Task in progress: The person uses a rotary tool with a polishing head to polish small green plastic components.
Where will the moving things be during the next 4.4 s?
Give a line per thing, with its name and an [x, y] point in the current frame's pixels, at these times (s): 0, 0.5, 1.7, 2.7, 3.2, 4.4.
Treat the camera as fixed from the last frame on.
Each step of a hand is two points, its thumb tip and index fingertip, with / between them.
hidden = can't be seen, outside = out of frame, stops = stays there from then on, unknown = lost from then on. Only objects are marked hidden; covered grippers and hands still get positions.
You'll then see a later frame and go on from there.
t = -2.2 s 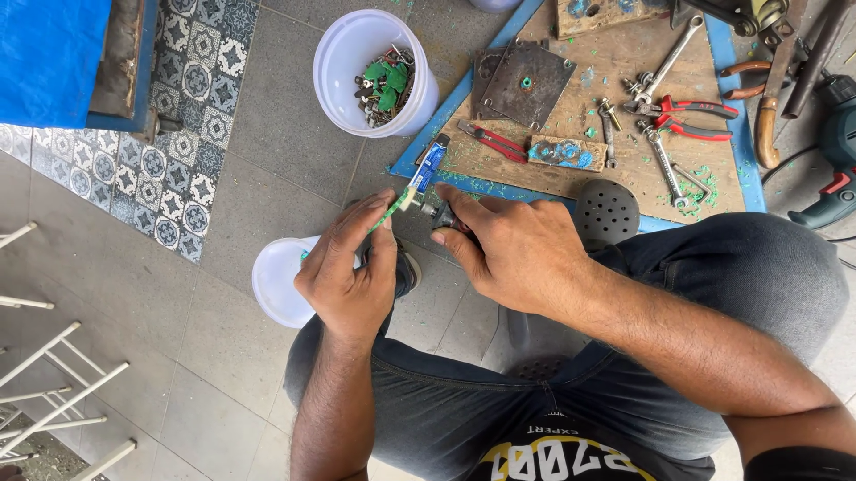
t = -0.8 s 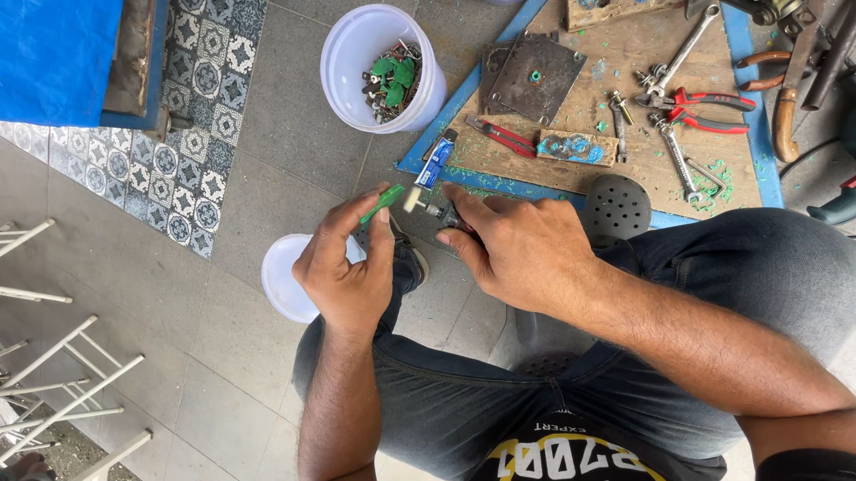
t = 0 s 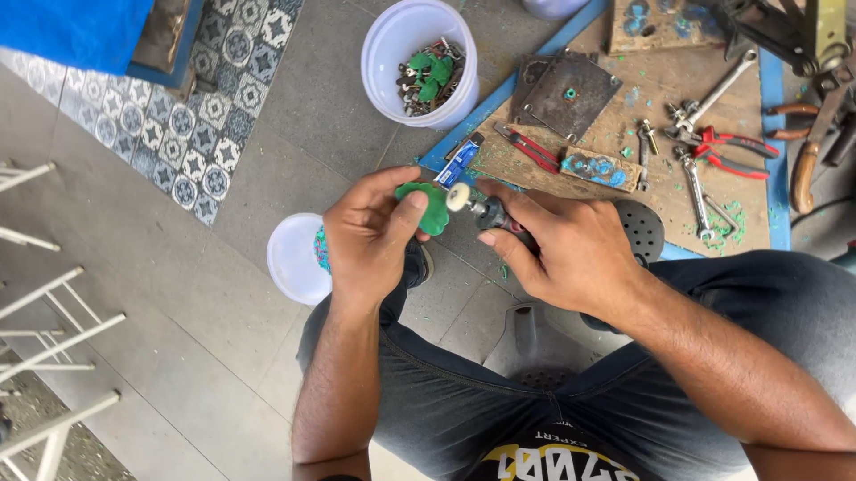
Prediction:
green scalloped plastic piece: [423, 207] [427, 205] [429, 205] [431, 211] [425, 201] [439, 217]
left hand: [421, 198]/[417, 173] [426, 200]/[419, 174] [424, 208]/[421, 184] [441, 213]/[427, 209] [421, 207]/[411, 185] [438, 218]/[421, 185]

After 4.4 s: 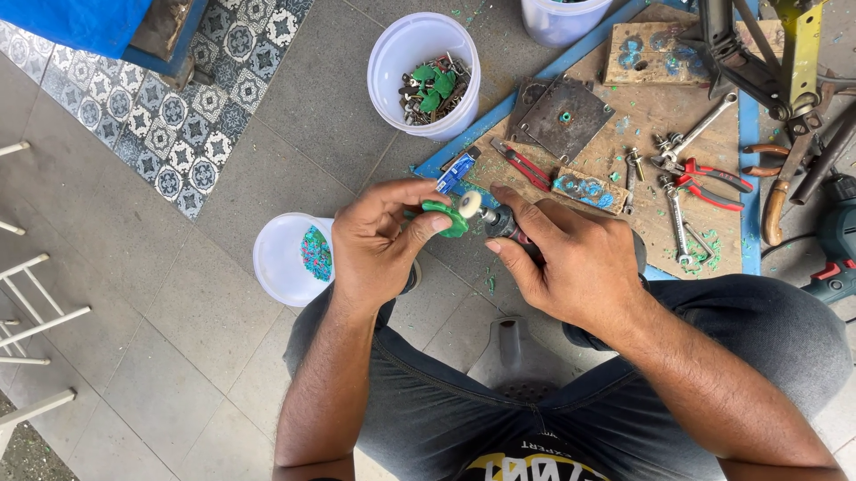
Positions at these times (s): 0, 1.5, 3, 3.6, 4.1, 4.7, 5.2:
green scalloped plastic piece: [445, 219] [430, 188] [441, 199] [439, 223] stops
left hand: [443, 221]/[431, 187] [444, 223]/[439, 224] [435, 211]/[421, 205] [435, 217]/[431, 201] [438, 215]/[435, 202] [428, 214]/[427, 198] [437, 215]/[433, 204]
right hand: [488, 245]/[492, 187] [491, 250]/[493, 199] [497, 239]/[503, 186] [491, 252]/[488, 202] [494, 255]/[488, 205] [491, 260]/[485, 207] [489, 252]/[488, 199]

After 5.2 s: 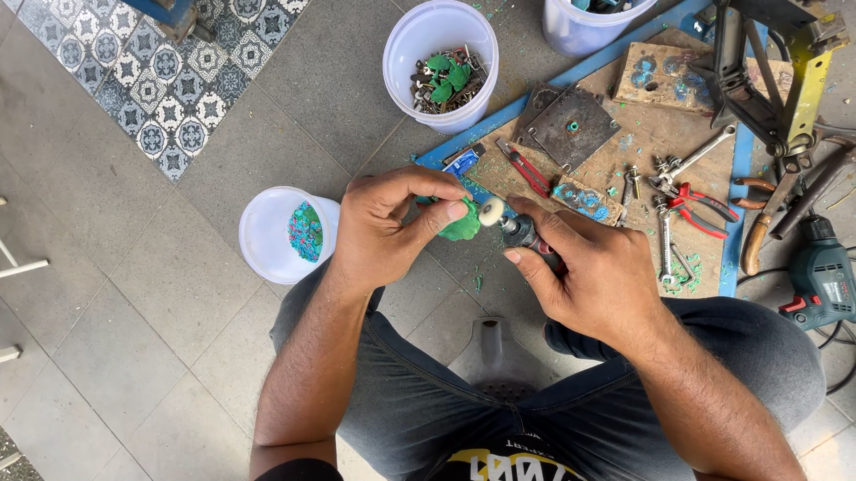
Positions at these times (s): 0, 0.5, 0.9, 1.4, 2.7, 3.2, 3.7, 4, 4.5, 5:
green scalloped plastic piece: [457, 219] [451, 218] [447, 214] [448, 214] [458, 199] [464, 206] [467, 205] [468, 199] stops
left hand: [460, 210]/[457, 198] [453, 207]/[450, 192] [448, 203]/[447, 189] [441, 200]/[441, 183] [444, 204]/[449, 180] [451, 208]/[456, 187] [458, 207]/[462, 187] [455, 203]/[458, 187] [459, 207]/[465, 195] [461, 206]/[469, 194]
right hand: [508, 253]/[514, 200] [507, 254]/[512, 203] [503, 262]/[507, 208] [499, 262]/[506, 207] [512, 249]/[524, 194] [510, 248]/[524, 192] [512, 245]/[528, 192] [513, 247]/[529, 193] [511, 246]/[528, 188] [506, 245]/[523, 190]

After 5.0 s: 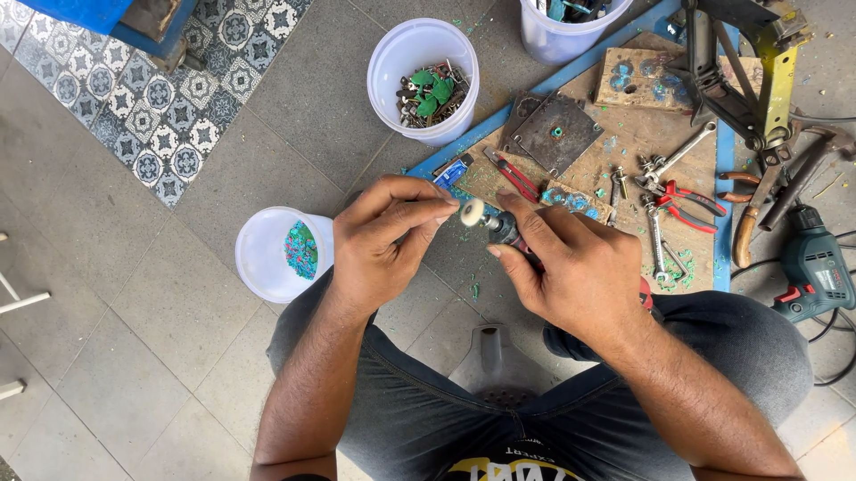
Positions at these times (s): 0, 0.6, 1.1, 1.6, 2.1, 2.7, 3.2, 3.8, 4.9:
left hand: [445, 215]/[451, 203] [447, 216]/[439, 215] [445, 217]/[431, 223] [458, 238]/[448, 238] [464, 245]/[458, 243] [464, 246]/[456, 241] [457, 238]/[449, 240] [453, 241]/[443, 241] [433, 223]/[424, 229]
right hand: [492, 250]/[504, 196] [497, 243]/[512, 190] [502, 239]/[520, 182] [497, 251]/[506, 198] [501, 246]/[510, 191] [499, 248]/[509, 193] [498, 251]/[505, 195] [497, 255]/[505, 199] [492, 263]/[497, 209]

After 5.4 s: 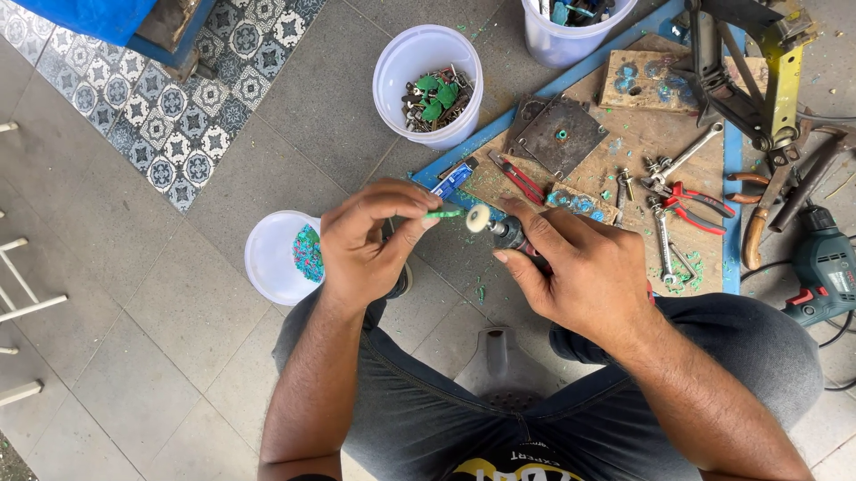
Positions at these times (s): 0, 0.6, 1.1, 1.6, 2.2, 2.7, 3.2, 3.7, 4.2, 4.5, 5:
green scalloped plastic piece: [440, 214] [433, 215] [464, 200] [462, 198] [438, 205] [412, 178] [433, 180] [482, 228] [502, 236] [454, 186] [464, 185]
red rotary tool with polishing head: [530, 249] [525, 246] [515, 248] [516, 238] [515, 240] [526, 234] [523, 238] [542, 266] [549, 265] [536, 277] [519, 283]
left hand: [431, 217]/[421, 209] [434, 214]/[430, 191] [443, 210]/[452, 192] [446, 206]/[446, 191] [437, 211]/[433, 195] [407, 191]/[402, 174] [431, 188]/[426, 158] [471, 228]/[466, 232] [500, 242]/[510, 207] [451, 193]/[442, 167] [457, 202]/[450, 171]
right hand: [499, 256]/[506, 200] [494, 253]/[503, 197] [486, 251]/[499, 199] [490, 245]/[506, 194] [488, 248]/[502, 195] [496, 236]/[504, 193] [494, 238]/[497, 201] [500, 242]/[505, 228] [507, 243]/[513, 239] [516, 230]/[517, 216] [497, 232]/[501, 243]

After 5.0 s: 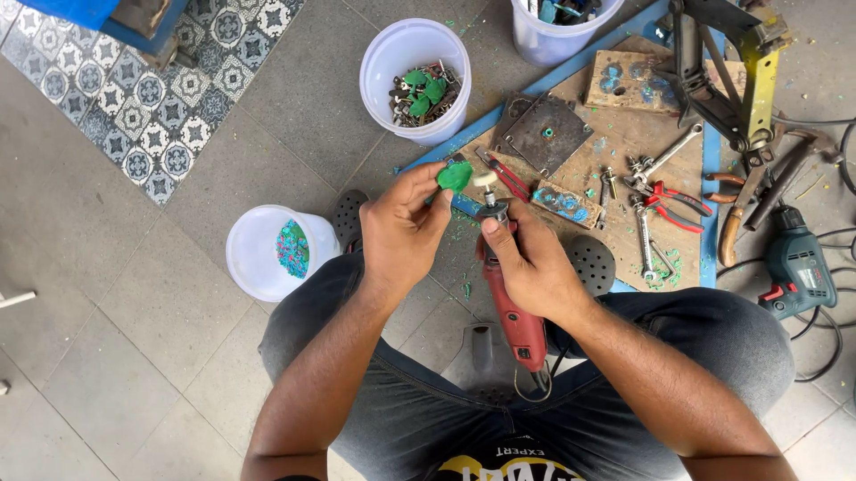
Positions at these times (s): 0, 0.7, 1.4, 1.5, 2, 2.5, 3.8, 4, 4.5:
red rotary tool with polishing head: [508, 274] [512, 273] [510, 263] [512, 271] [516, 266] [516, 257] [519, 254] [520, 256] [512, 265]
left hand: [448, 193]/[441, 163] [441, 199]/[438, 166] [439, 207]/[438, 165] stops
right hand: [487, 223]/[491, 235] [475, 232]/[484, 244] [476, 221]/[491, 231] [469, 240]/[486, 241] [471, 240]/[491, 236] [481, 221]/[498, 215] [481, 226]/[501, 214] [481, 227]/[499, 215] [474, 230]/[492, 227]

